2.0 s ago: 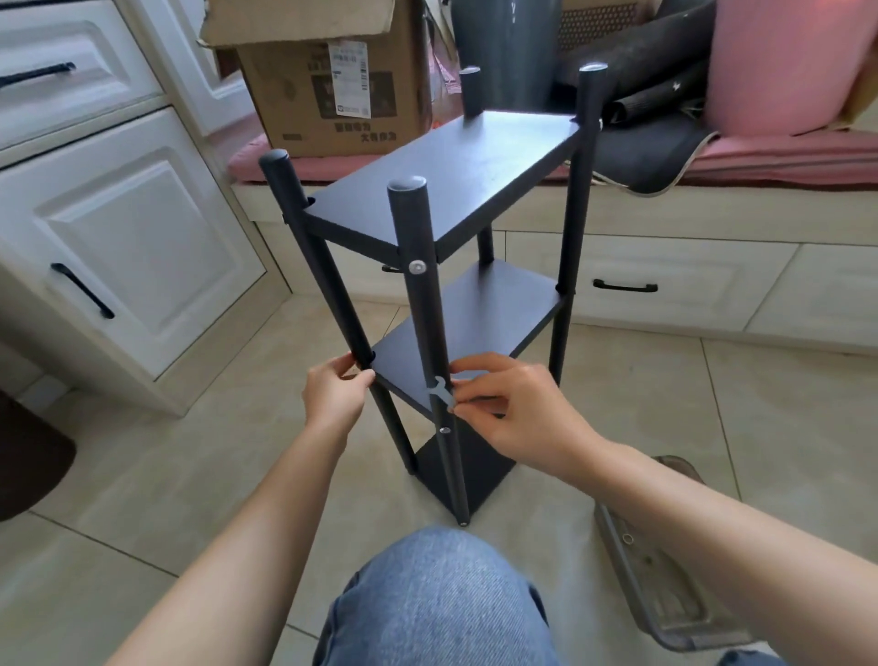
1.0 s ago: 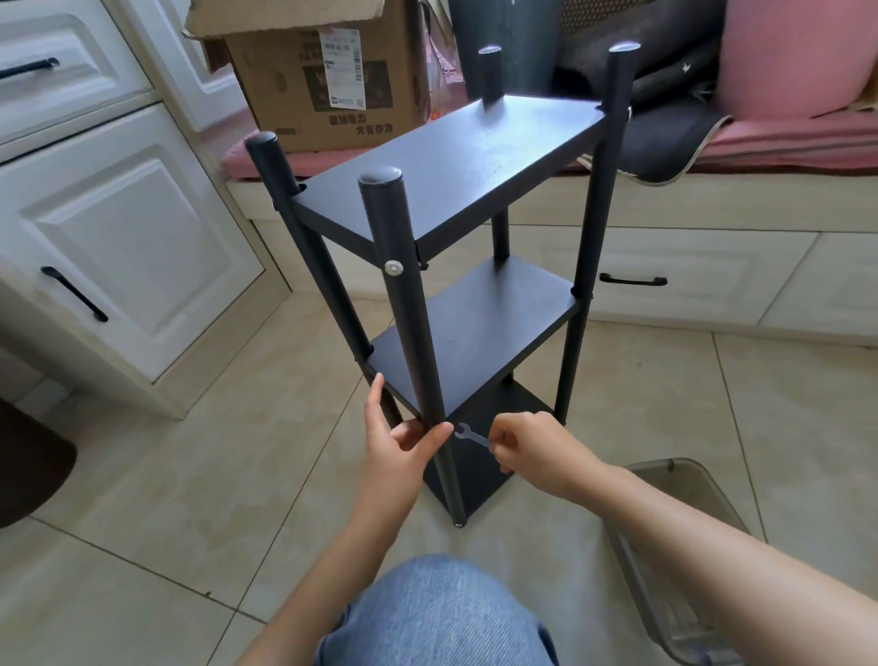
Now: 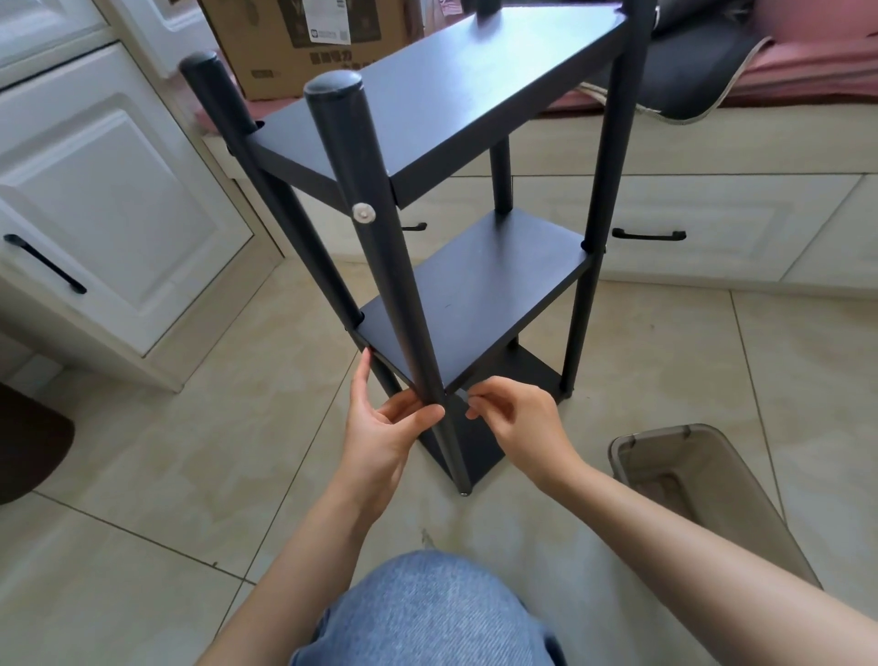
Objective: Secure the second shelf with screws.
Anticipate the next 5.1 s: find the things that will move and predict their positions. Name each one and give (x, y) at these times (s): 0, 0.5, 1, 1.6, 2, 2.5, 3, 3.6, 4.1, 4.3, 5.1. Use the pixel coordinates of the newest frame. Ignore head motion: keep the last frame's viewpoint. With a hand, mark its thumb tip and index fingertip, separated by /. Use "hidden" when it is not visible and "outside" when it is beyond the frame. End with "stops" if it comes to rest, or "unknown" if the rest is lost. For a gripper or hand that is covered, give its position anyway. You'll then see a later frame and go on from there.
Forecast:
small silver wrench: (466, 398) (467, 396) (468, 395) (469, 395) (468, 392) (468, 390) (469, 388) (462, 391) (499, 356) (514, 342) (579, 280)
left hand: (447, 415)/(376, 342) (447, 414)/(374, 339) (445, 412)/(373, 341) (445, 412)/(375, 341) (449, 411)/(378, 343) (453, 413)/(378, 341) (451, 413)/(377, 343) (443, 409)/(422, 374) (438, 411)/(424, 377) (435, 412)/(419, 378) (439, 370)/(408, 342)
right hand: (476, 398)/(467, 397) (474, 394)/(465, 394) (450, 398)/(437, 393) (483, 395)/(477, 396) (478, 395)/(472, 392) (450, 400)/(441, 393) (478, 396)/(473, 391) (470, 391)/(463, 386) (443, 391)/(438, 384) (443, 398)/(436, 389) (589, 290)/(588, 298)

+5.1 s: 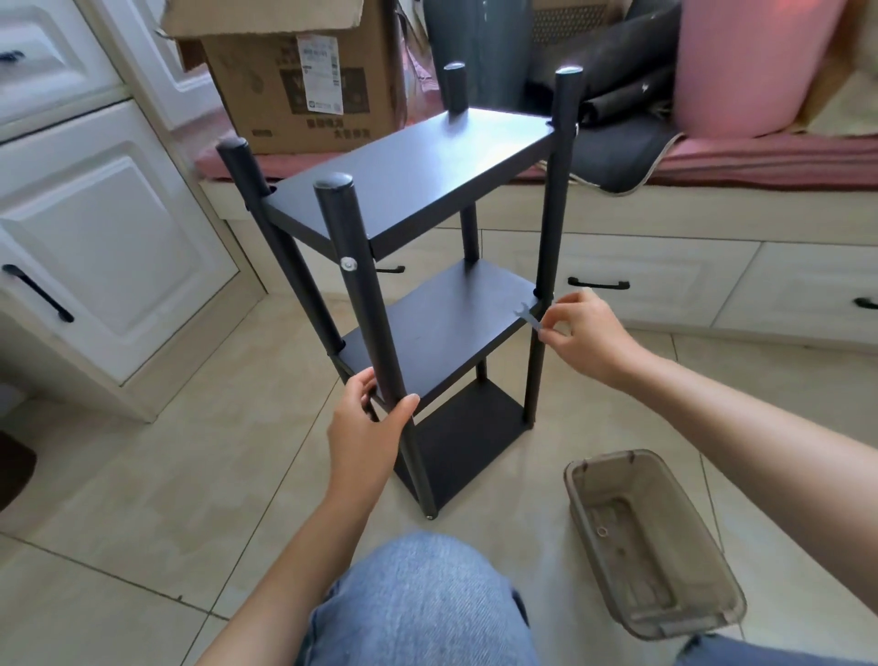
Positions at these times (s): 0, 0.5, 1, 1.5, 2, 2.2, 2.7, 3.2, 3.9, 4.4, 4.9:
black three-tier shelving unit: (442, 324) (441, 319) (430, 326) (413, 346) (386, 335) (389, 324) (407, 328) stops
small silver wrench: (531, 320) (523, 251) (514, 311) (459, 393) (409, 379) (406, 374) (489, 413) (460, 417) (464, 412) (466, 413) (476, 427)
left hand: (412, 393)/(386, 368) (395, 394)/(373, 379) (331, 382)/(303, 365) (380, 426)/(346, 361) (455, 434)/(436, 398) (455, 421)/(433, 390) (450, 418)/(412, 402) (453, 418)/(430, 399) (445, 424)/(431, 400) stops
right hand: (539, 328)/(538, 335) (525, 260)/(529, 264) (531, 316)/(527, 318) (486, 378)/(490, 393) (433, 368)/(433, 391) (424, 370)/(427, 393) (513, 409)/(516, 426) (469, 412)/(465, 425) (472, 413)/(465, 414) (472, 411)/(463, 416) (448, 417)/(440, 416)

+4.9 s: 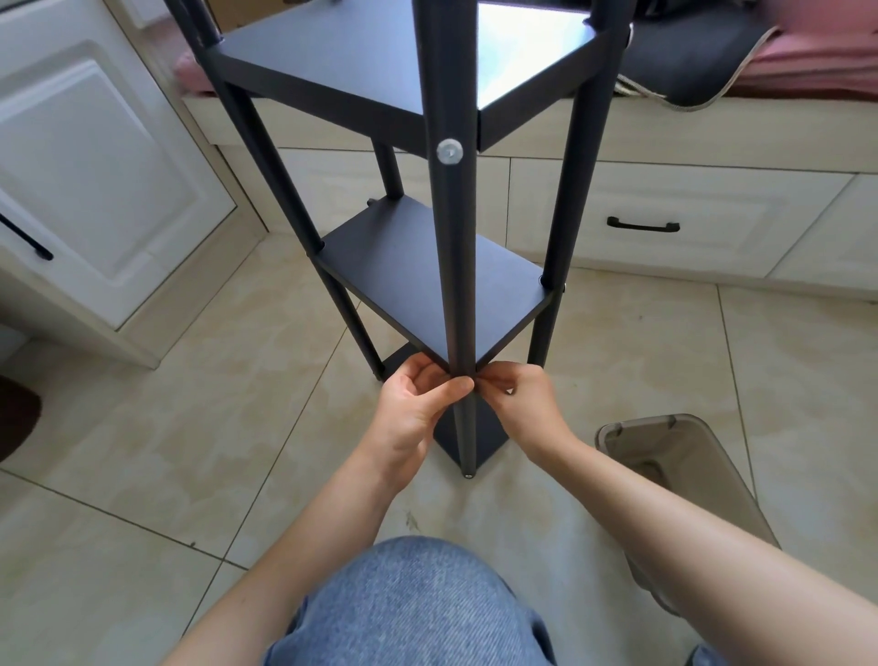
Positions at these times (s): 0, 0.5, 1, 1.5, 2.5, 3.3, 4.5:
black three-tier shelving unit: (427, 272) (424, 274) (426, 273) (429, 272) (433, 274) (436, 277) (502, 266)
small silver wrench: (505, 390) (494, 371) (492, 371) (491, 372) (487, 374) (513, 389) hidden
left hand: (470, 386)/(455, 356) (474, 384)/(454, 353) (475, 383)/(456, 348) (473, 382)/(454, 349) (476, 378)/(455, 349) (478, 376)/(455, 355) (593, 351)/(560, 339)
right hand: (473, 378)/(464, 376) (505, 369)/(492, 375) (499, 366)/(487, 368) (471, 368)/(460, 364) (494, 374)/(487, 368) (538, 398)/(537, 412) (654, 531)/(658, 529)

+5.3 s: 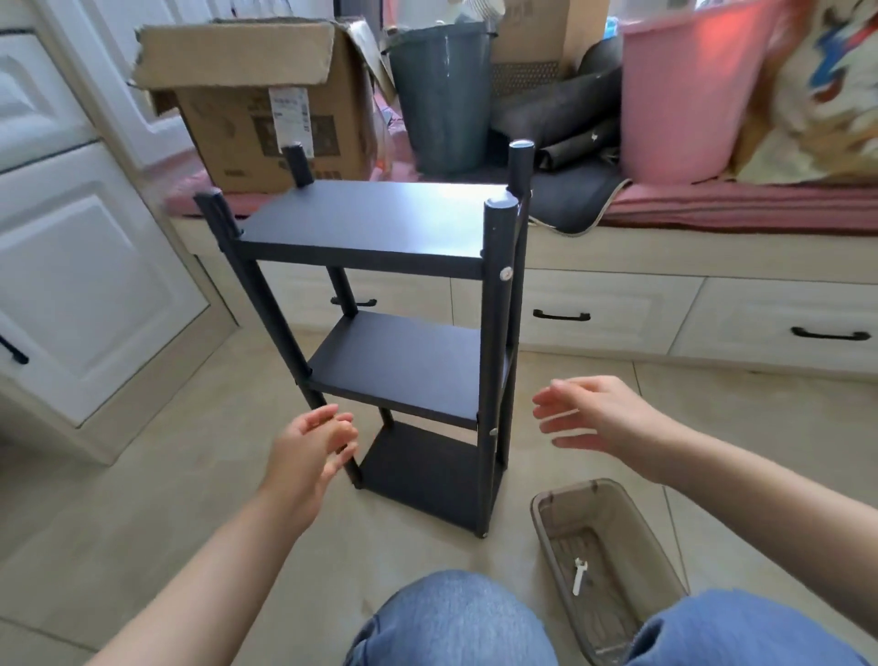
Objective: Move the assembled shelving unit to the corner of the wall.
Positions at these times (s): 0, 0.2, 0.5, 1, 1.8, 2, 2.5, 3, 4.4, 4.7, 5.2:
black three-tier shelving unit: (405, 364) (405, 364) (399, 359) (430, 315) (437, 33) outside outside hidden outside outside outside
left hand: (345, 430)/(338, 414) (275, 373)/(260, 357) (292, 341)/(282, 309) (319, 309)/(315, 272) (270, 11)/outside outside outside unknown
right hand: (549, 382)/(534, 404) (504, 353)/(499, 326) (480, 347)/(473, 320) (522, 284)/(521, 265) outside outside unknown

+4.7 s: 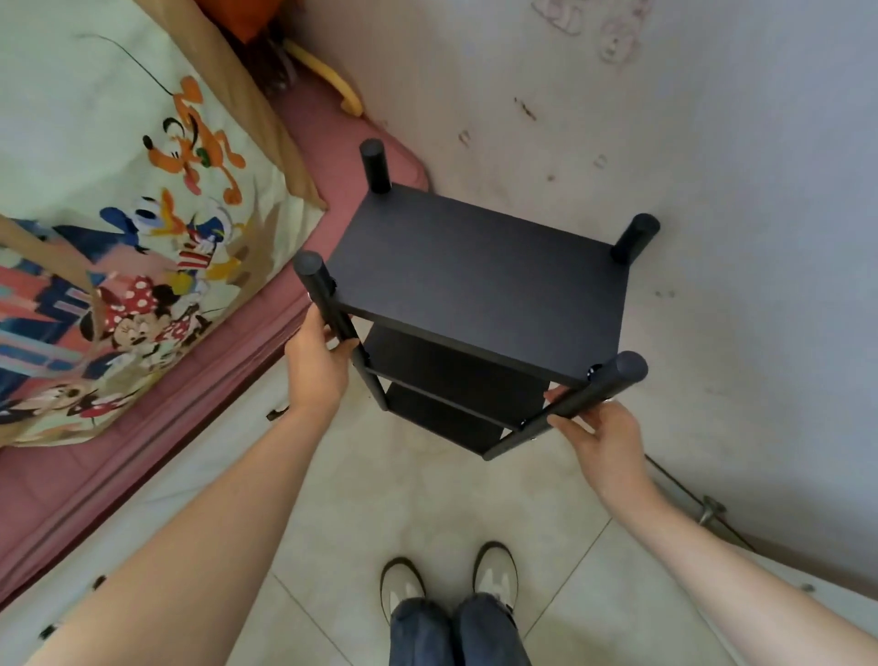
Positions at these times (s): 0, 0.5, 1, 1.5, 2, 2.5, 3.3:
black three-tier shelving unit: (464, 343) (451, 334) (451, 322) (452, 323) (455, 312) (472, 305) (509, 275)
left hand: (350, 343)/(341, 305) (349, 339)/(347, 313) (353, 320)/(346, 295) (345, 338)/(339, 307) (361, 303)/(344, 293) (382, 297)/(348, 284) (420, 262)/(380, 238)
right hand: (555, 418)/(552, 399) (533, 410)/(534, 392) (523, 400)/(529, 394) (539, 412)/(535, 407) (591, 278)/(608, 237) (602, 283)/(599, 277) (645, 282)/(653, 276)

